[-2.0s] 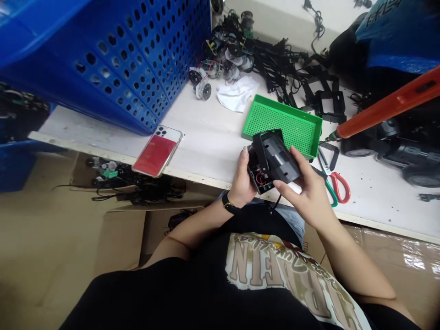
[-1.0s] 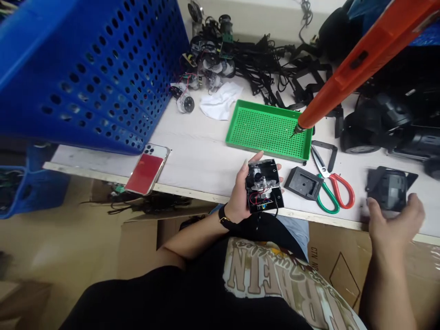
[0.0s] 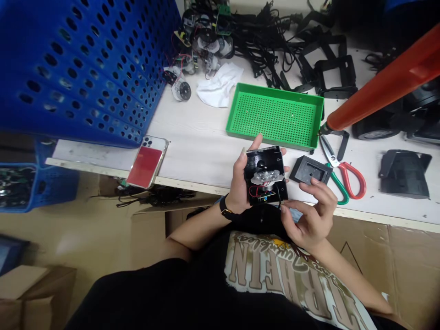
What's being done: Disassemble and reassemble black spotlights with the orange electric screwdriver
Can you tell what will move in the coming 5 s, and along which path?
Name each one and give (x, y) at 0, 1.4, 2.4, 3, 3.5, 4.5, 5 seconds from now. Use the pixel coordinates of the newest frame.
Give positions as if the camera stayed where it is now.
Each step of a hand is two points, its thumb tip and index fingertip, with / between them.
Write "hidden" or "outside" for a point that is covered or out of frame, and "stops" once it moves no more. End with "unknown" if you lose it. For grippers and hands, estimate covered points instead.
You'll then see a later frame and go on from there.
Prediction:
black spotlight housing with clear lens: (265, 175) (270, 176) (272, 176) (272, 178) (275, 182) (271, 192) (271, 188)
silver motor and LED module with wires: (266, 179) (269, 179) (271, 175) (270, 179) (270, 200) (262, 211) (262, 209)
left hand: (247, 145)/(261, 134) (256, 147)/(275, 142) (258, 148)/(280, 155) (257, 145)/(284, 153) (253, 166)/(277, 150) (247, 171)/(273, 161) (251, 172)/(275, 156)
right hand: (284, 204)/(287, 204) (301, 175)/(295, 168) (287, 171)/(284, 178) (283, 173)/(286, 177) (291, 204)/(282, 206) (282, 218)/(274, 219) (281, 214)/(272, 217)

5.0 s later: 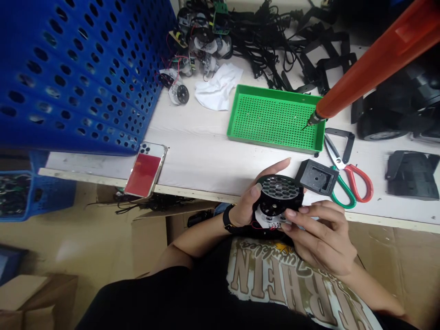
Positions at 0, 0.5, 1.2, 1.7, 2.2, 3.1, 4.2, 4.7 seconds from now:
black spotlight housing with clear lens: (279, 199) (279, 195) (268, 185) (235, 167) (219, 158) stops
silver motor and LED module with wires: (269, 219) (272, 216) (312, 205) (381, 190) (342, 181) (281, 174) stops
small black perforated disc: (270, 208) (273, 204) (318, 194) hidden hidden (288, 169) (290, 169) (291, 171)
orange electric screwdriver: (382, 60) (382, 60) (382, 60) (382, 60) (382, 60) (382, 60) outside (436, 159)
left hand: (259, 183)/(281, 162) (260, 181)/(286, 160) (253, 156)/(271, 155) (229, 142)/(235, 147) (292, 192)/(293, 155) (288, 184)/(286, 159) (294, 178)/(290, 157) (291, 178)/(294, 161)
right hand: (289, 224)/(281, 228) (289, 221)/(282, 226) (329, 210)/(331, 215) (405, 195)/(403, 198) (353, 188)/(360, 190) (298, 187)/(293, 182) outside/(432, 104) (393, 155)/(363, 141)

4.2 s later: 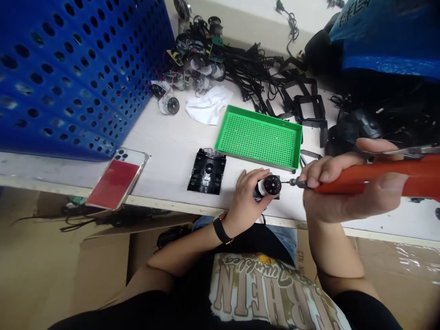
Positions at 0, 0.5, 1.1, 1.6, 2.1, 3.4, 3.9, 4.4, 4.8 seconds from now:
small black perforated disc: (272, 184) (273, 186) (274, 186) (274, 181) (298, 163) hidden (314, 171) stops
orange electric screwdriver: (385, 179) (368, 182) (372, 188) (380, 183) (411, 121) (409, 171) (409, 191) (409, 197) (407, 193)
left hand: (276, 192)/(273, 173) (273, 192)/(276, 177) (271, 191)/(272, 176) (273, 193)/(270, 170) (274, 193)/(272, 170) (276, 203)/(275, 172) (261, 196)/(268, 183) (280, 199)/(286, 192) (265, 196)/(299, 177)
right hand: (390, 170)/(362, 145) (342, 178)/(325, 166) (343, 182)/(337, 162) (352, 175)/(346, 151) (360, 120)/(353, 113) (356, 166)/(354, 152) (368, 189)/(363, 166) (364, 193)/(361, 172) (386, 189)/(376, 167)

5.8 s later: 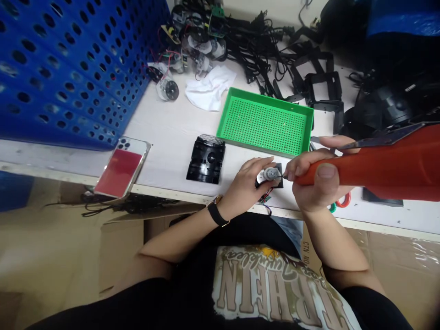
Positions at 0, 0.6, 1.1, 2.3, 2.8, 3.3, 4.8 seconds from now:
silver motor and LED module with wires: (270, 174) (269, 173) (267, 174) (269, 174) (270, 173) (265, 175) (259, 178)
orange electric screwdriver: (382, 167) (384, 166) (366, 168) (379, 157) (371, 152) (370, 166) (354, 162)
left hand: (275, 181)/(275, 160) (271, 178)/(274, 168) (273, 178)/(274, 166) (276, 179)/(275, 167) (274, 178)/(275, 168) (274, 180)/(274, 163) (258, 178)/(260, 177)
right hand: (318, 166)/(329, 143) (308, 163)/(310, 150) (312, 162)/(318, 152) (316, 153)/(321, 139) (309, 152)/(307, 143) (344, 153)/(343, 129) (293, 158)/(298, 147)

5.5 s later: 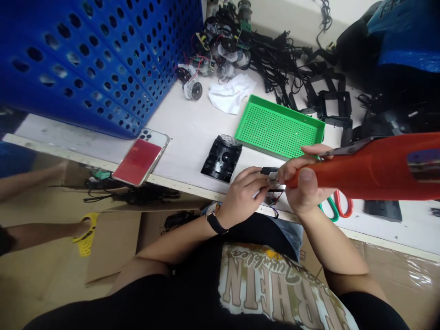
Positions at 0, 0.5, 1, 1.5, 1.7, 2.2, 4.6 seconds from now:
silver motor and LED module with wires: (274, 180) (274, 180) (288, 181) (288, 182) (288, 182) (288, 182) (282, 179)
orange electric screwdriver: (375, 169) (406, 173) outside (436, 165) outside outside (420, 128)
left hand: (266, 186)/(272, 185) (268, 187)/(274, 186) (280, 176)/(277, 177) (277, 144)/(273, 145) (277, 144)/(274, 147) (275, 172)/(271, 173) (273, 203)/(283, 199)

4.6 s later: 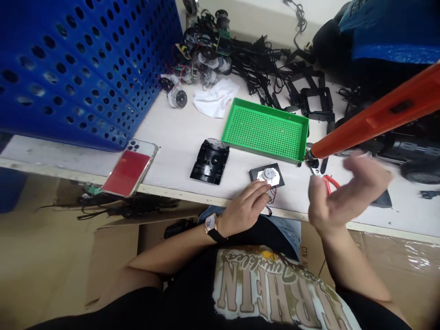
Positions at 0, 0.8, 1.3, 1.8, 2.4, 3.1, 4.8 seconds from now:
orange electric screwdriver: (382, 115) (382, 115) (382, 115) (382, 115) (382, 115) (371, 160) hidden
right hand: (301, 178)/(329, 154) (274, 192)/(275, 191) (277, 199)/(272, 194) (279, 195)/(277, 192) unknown

